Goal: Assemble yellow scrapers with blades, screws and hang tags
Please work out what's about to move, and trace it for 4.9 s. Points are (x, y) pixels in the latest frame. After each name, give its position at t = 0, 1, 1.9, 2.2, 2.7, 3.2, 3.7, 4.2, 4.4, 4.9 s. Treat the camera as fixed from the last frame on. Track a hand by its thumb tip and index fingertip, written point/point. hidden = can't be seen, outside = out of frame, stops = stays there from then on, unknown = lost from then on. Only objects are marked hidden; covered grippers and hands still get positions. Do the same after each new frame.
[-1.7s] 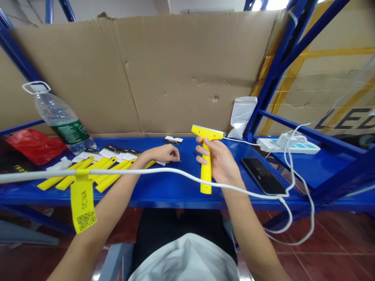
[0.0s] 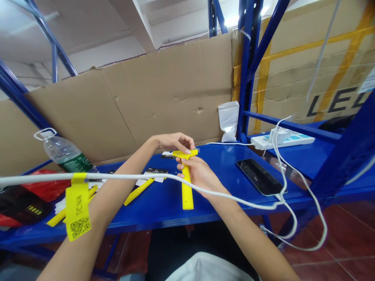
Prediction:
yellow scraper: (187, 176) (187, 178) (185, 183) (184, 187) (184, 186) (188, 179) (191, 165) (187, 164) (179, 162) (144, 180)
left hand: (189, 155)/(191, 152) (192, 155)/(191, 154) (181, 159)/(181, 156) (178, 160)/(177, 158) (179, 161)/(178, 158) (191, 155)/(190, 153) (202, 164)/(202, 151) (189, 166)/(195, 150) (182, 171)/(185, 151) (145, 174)/(139, 163)
right hand: (178, 160)/(181, 154) (179, 160)/(182, 156) (172, 165)/(174, 162) (169, 168)/(172, 165) (170, 167)/(174, 164) (177, 160)/(180, 157) (189, 151)/(194, 151) (185, 159)/(187, 154) (174, 166)/(174, 156) (179, 171)/(176, 166)

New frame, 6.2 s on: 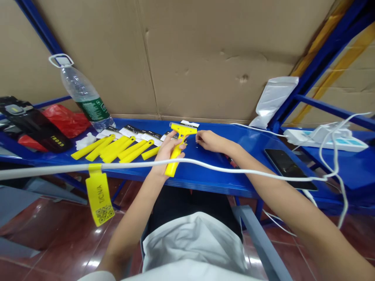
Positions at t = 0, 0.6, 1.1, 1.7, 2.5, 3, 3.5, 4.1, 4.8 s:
right hand: (198, 141)/(196, 143) (196, 145)/(196, 148) (197, 143)/(195, 145) (197, 131)/(193, 134) (195, 142)/(185, 144) (199, 139)/(192, 138) (197, 143)/(190, 144) (196, 144)/(194, 145) (201, 142)/(197, 143)

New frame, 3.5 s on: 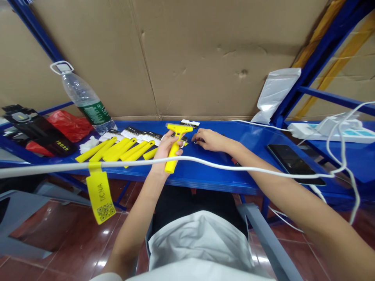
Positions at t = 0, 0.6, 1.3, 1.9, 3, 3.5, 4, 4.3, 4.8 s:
right hand: (198, 142)/(191, 143) (197, 142)/(195, 144) (202, 141)/(198, 142) (201, 139)/(195, 141) (193, 126)/(190, 130) (190, 128)/(191, 130) (188, 129)/(191, 130) (187, 129)/(191, 130) (187, 131)/(192, 127)

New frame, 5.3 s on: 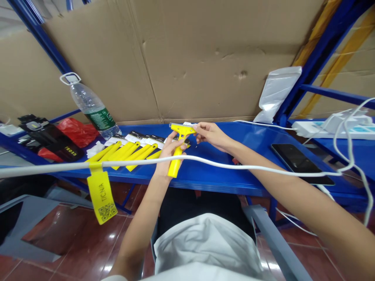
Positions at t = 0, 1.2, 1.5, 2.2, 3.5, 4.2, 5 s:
yellow scraper: (179, 148) (174, 147) (175, 148) (176, 148) (185, 151) (190, 156) (190, 156)
small metal screw: (196, 147) hidden hidden hidden (194, 124) hidden hidden
left hand: (184, 140)/(178, 129) (178, 137)/(170, 127) (179, 137)/(171, 128) (182, 138)/(174, 126) (191, 143)/(184, 133) (197, 146)/(190, 136) (198, 146)/(192, 136)
right hand: (191, 125)/(194, 132) (196, 148)/(192, 147) (197, 148)/(195, 150) (196, 144)/(199, 146) (196, 125)/(194, 126) (190, 133)/(190, 135) (188, 136)/(190, 135)

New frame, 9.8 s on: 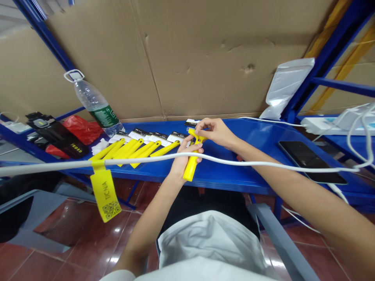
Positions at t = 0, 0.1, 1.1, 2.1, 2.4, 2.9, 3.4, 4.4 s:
red and black screwdriver: (240, 158) (240, 158) (240, 158) (241, 135) (270, 111) (288, 101) (258, 112) (255, 113)
right hand: (192, 132)/(197, 134) (192, 132)/(197, 133) (193, 134)/(199, 129) (238, 141)/(237, 138) (257, 119)/(278, 102) (279, 105)/(311, 90) (254, 113)/(270, 99) (246, 123)/(261, 94)

